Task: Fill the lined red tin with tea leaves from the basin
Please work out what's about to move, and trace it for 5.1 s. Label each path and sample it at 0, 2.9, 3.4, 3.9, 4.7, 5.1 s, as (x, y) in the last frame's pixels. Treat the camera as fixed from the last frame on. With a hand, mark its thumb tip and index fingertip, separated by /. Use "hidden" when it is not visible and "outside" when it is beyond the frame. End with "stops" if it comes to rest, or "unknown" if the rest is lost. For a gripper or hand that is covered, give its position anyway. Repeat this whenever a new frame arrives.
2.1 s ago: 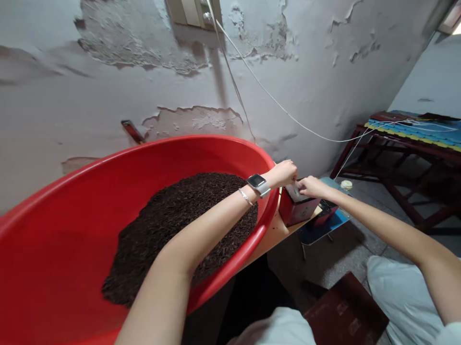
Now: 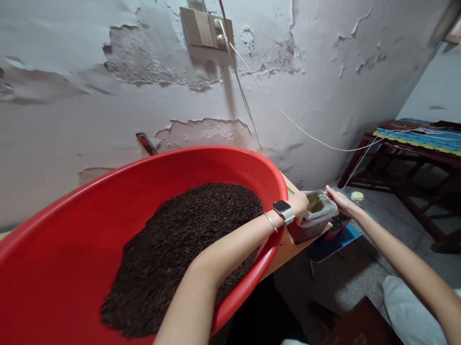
red tin with plastic liner: (312, 217) (313, 205) (311, 212) (313, 212) (186, 162) (113, 194)
right hand: (323, 187)/(317, 200) (314, 202)/(317, 209) (316, 221)/(319, 204) (327, 202)/(324, 202) (220, 148)/(224, 159) (201, 188)/(205, 196)

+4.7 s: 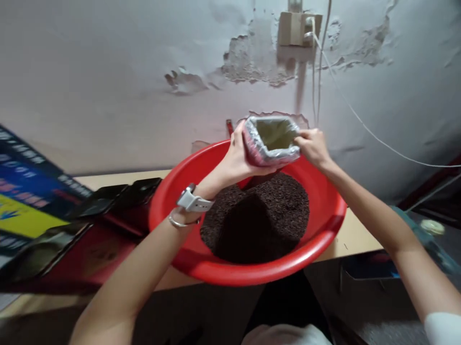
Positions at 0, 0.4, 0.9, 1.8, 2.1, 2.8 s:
red tin with plastic liner: (271, 146) (222, 159) (233, 174) (228, 165) (247, 172) (254, 178)
left hand: (271, 167)/(246, 118) (225, 170)/(195, 140) (234, 187)/(217, 158) (232, 178)/(209, 148) (245, 187)/(233, 154) (251, 192)/(239, 160)
right hand: (296, 138)/(297, 148) (265, 170)/(265, 177) (268, 185)/(271, 185) (242, 205)/(240, 200) (257, 216)/(255, 209) (277, 165)/(276, 163)

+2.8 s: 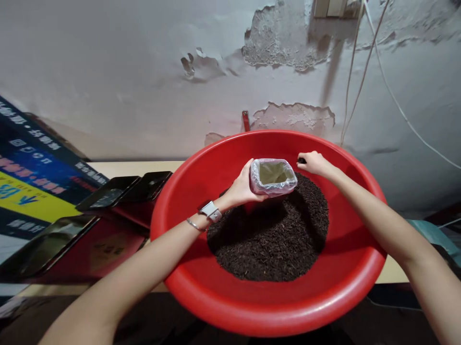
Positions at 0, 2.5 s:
handful of dark tea leaves: (301, 161) (294, 152)
right hand: (297, 165)/(296, 163) (285, 154)/(289, 157)

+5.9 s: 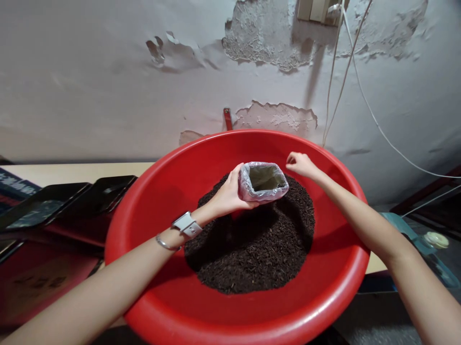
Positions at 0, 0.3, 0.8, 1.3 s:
right hand: (286, 169)/(285, 167) (276, 221)/(271, 206) (318, 229)/(296, 211) unknown

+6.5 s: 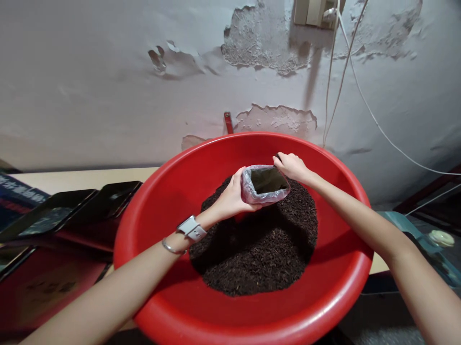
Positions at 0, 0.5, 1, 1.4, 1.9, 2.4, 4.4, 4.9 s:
red tin with plastic liner: (264, 187) (264, 187) (244, 171) (250, 177) (255, 180) (259, 186) stops
left hand: (260, 206)/(252, 168) (259, 207)/(244, 164) (245, 187)/(220, 149) (250, 193)/(229, 158) (253, 199)/(237, 163) (255, 204)/(246, 168) stops
right hand: (272, 159)/(276, 163) (283, 150)/(282, 160) (279, 211)/(275, 195) (267, 220)/(267, 210) (275, 189)/(278, 187) (253, 185)/(256, 180) (275, 170)/(278, 173) (251, 174)/(254, 178)

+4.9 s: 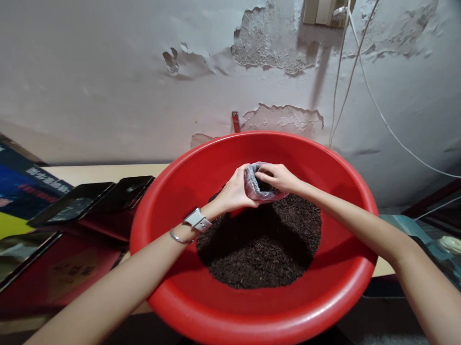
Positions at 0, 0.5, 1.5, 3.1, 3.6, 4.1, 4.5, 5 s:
right hand: (257, 171)/(259, 176) (278, 213)/(283, 207) (273, 221)/(272, 212) unknown

